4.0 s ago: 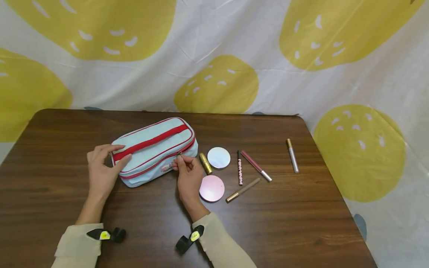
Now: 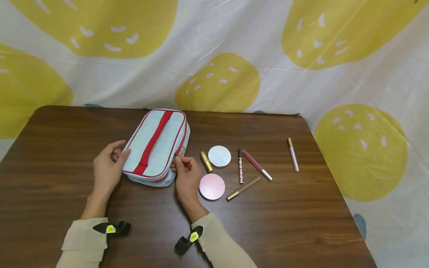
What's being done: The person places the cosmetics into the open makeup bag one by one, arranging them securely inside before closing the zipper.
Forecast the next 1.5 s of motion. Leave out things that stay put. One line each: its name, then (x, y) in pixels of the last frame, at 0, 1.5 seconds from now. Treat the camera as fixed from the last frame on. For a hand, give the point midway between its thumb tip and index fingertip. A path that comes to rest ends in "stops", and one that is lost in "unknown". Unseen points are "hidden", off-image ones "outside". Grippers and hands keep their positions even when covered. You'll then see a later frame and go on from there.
light blue makeup bag with red trim: (156, 147) (145, 143)
left hand: (135, 145) (124, 145)

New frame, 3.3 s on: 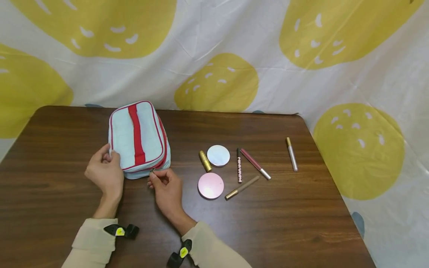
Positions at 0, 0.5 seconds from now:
light blue makeup bag with red trim: (139, 140) (147, 137)
left hand: (118, 147) (127, 144)
right hand: (159, 172) (177, 159)

